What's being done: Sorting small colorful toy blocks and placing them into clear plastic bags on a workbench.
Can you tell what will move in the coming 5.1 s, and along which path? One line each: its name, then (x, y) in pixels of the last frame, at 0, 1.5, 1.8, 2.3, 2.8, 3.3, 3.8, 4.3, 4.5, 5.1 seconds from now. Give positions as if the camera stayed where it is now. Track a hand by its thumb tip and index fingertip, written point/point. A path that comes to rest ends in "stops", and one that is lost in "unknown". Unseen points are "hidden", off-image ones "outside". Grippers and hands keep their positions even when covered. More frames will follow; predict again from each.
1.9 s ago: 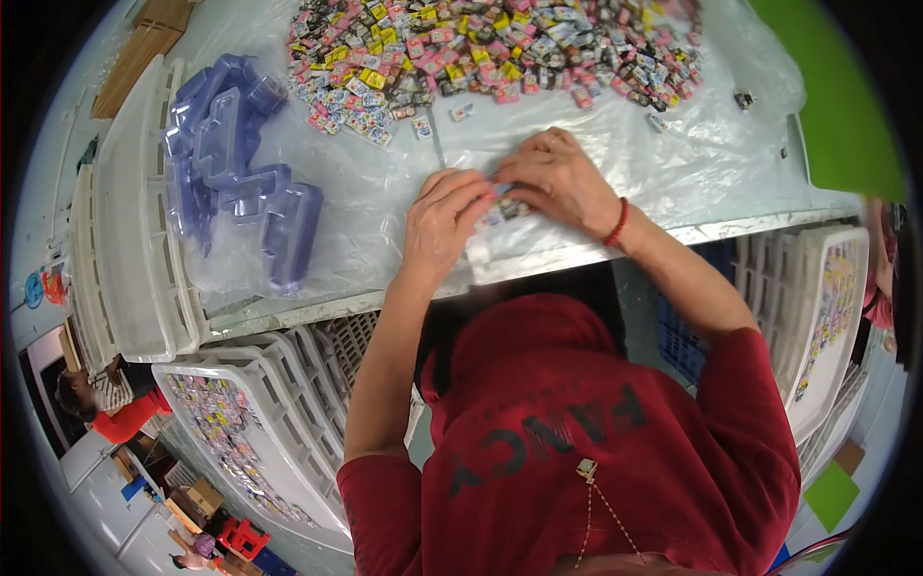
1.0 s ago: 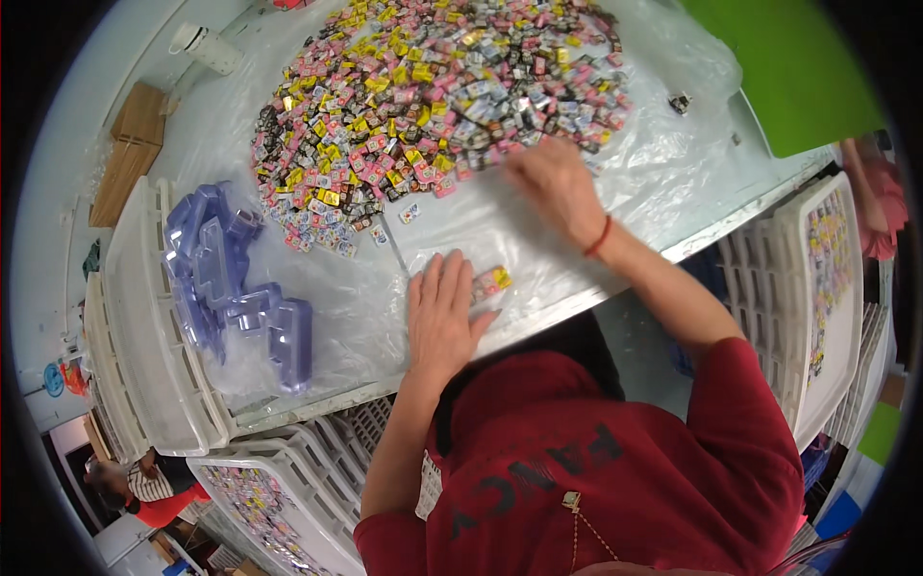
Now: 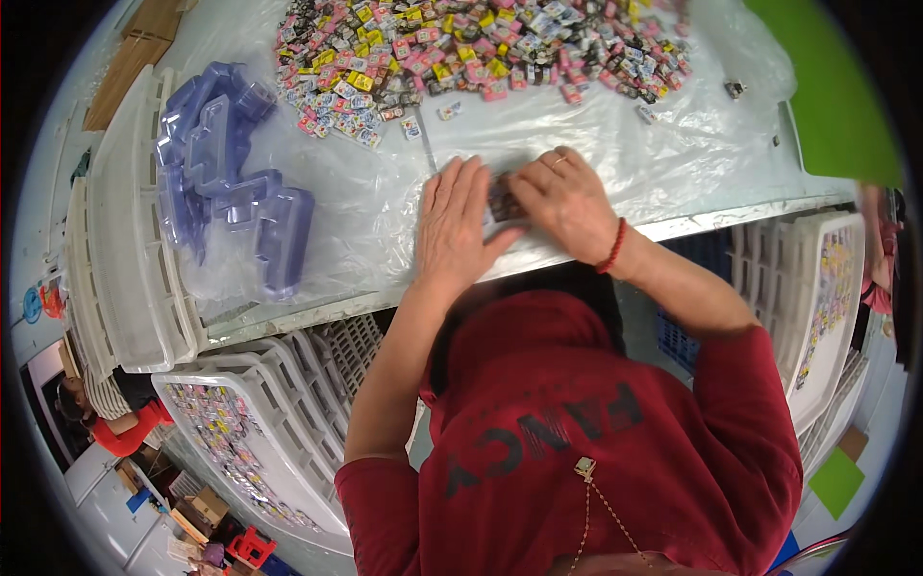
clear blister pack filled with colorful blocks: (502, 206) (505, 204) (504, 202) (511, 200) (504, 198) (502, 197) (495, 196) (247, 375) (246, 406) (246, 406)
left hand: (509, 231)/(485, 170) (511, 229)/(495, 169) (503, 226)/(491, 168) (516, 234)/(499, 170) (448, 216)/(449, 212) (447, 224)/(442, 214) (424, 237)/(425, 217) (241, 423)/(240, 414) (242, 441)/(241, 436) (232, 425)/(233, 420)
right hand: (532, 203)/(516, 181) (542, 237)/(522, 210) (540, 241)/(517, 212) (533, 255)/(533, 183) (568, 191)/(568, 169) (560, 193)/(552, 186) (546, 182)/(536, 175) (419, 212)/(413, 216) (413, 213)/(409, 216) (432, 211)/(424, 212)

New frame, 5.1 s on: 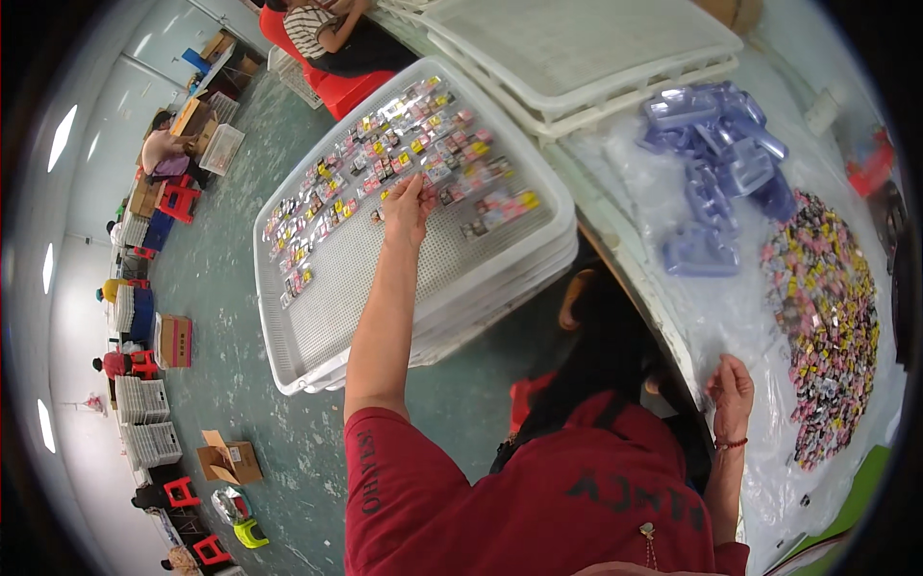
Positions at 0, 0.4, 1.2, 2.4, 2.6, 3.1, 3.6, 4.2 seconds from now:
clear blister pack filled with colorful blocks: (444, 161) (427, 174) (397, 196) (405, 193) (395, 195) (395, 195) (395, 195) hidden
left hand: (418, 174)/(423, 175) (394, 189)/(398, 184) (367, 212)/(369, 211) (387, 203)/(379, 203) (422, 204)/(419, 211) (422, 193)/(416, 195) (579, 197)/(579, 186) (688, 274)/(692, 268)
right hand: (726, 364)/(719, 356) (726, 363)/(721, 356) (721, 361)/(715, 355) (719, 358)/(712, 355) (718, 356)/(712, 352) (723, 363)/(716, 357) (727, 377)/(721, 369) (728, 407)/(723, 400)

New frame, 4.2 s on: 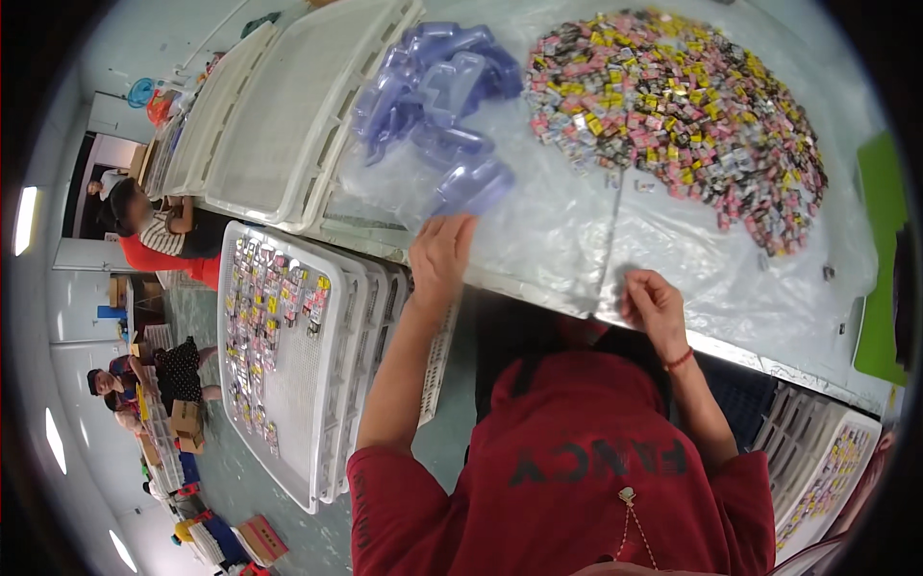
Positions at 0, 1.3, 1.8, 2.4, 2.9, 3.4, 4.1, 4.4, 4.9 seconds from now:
clear plastic blister tray: hidden (457, 158) (448, 134) (692, 243) (685, 225) (674, 213) (634, 273) (632, 292) (633, 287)
pink toy block: hidden hidden hidden hidden (666, 217) (659, 223) (623, 258) (625, 285) (624, 280)
white and blue toy block: hidden hidden hidden hidden hidden hidden (674, 246) (642, 284) (656, 266)
left hand: (469, 224)/(468, 217) (457, 196)/(461, 188) (462, 169)/(472, 163) (661, 248)/(666, 238) (669, 221)/(670, 207) (654, 225)/(655, 211) (617, 262)/(618, 249) (623, 287)/(624, 273) (622, 286)/(624, 270)
right hand: (631, 282)/(623, 280) (611, 290)/(604, 286) (625, 285)/(617, 283) (729, 260)/(732, 250) (710, 238)/(717, 231) (697, 223)/(699, 206) (675, 255)/(679, 240) (647, 290)/(653, 280) (664, 276)/(670, 267)

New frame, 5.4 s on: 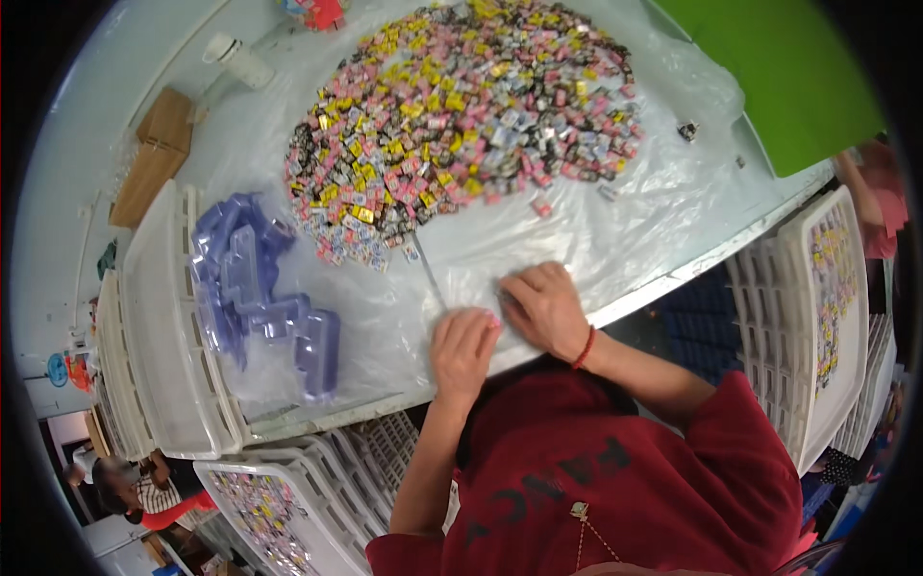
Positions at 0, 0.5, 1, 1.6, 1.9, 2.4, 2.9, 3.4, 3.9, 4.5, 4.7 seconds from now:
clear plastic blister tray: (506, 317) (499, 310) (494, 309) (515, 300) (515, 300) (515, 300) (515, 300) (515, 300) hidden hidden hidden
pink toy block: (493, 323) (485, 312) stops
light blue toy block: (410, 255) (410, 255) (395, 258) (378, 262) (392, 268) (510, 292) (516, 292) (504, 282) (494, 289) stops
left hand: (495, 326)/(488, 317) (490, 323)/(481, 315) (491, 327)/(473, 302) (394, 268)/(379, 257) (396, 266)/(383, 254) (510, 301)/(504, 284) (515, 304)/(512, 285) (509, 310)/(501, 289) (492, 303)/(490, 287) stops
right hand: (511, 301)/(504, 282) (504, 303)/(504, 282) (499, 305)/(499, 287) (437, 262)/(418, 248) (432, 251)/(416, 236) (534, 293)/(527, 274) (533, 294)/(530, 277) (539, 282)/(537, 260) (513, 285)/(510, 274) stops

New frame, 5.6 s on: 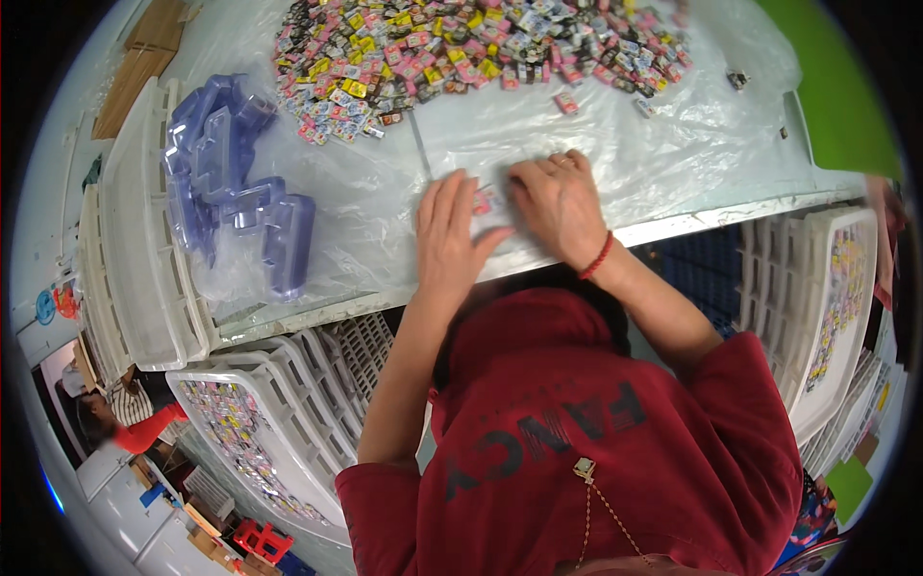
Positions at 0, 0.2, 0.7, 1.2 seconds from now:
black toy block: hidden hidden (390, 90) (430, 120)
left hand: (499, 224)/(474, 181) (497, 225)/(474, 177) (390, 145)/(371, 129) (414, 143)/(405, 124)
right hand: (519, 187)/(518, 178) (513, 192)/(510, 181) (418, 115)/(408, 99) (440, 130)/(432, 116)

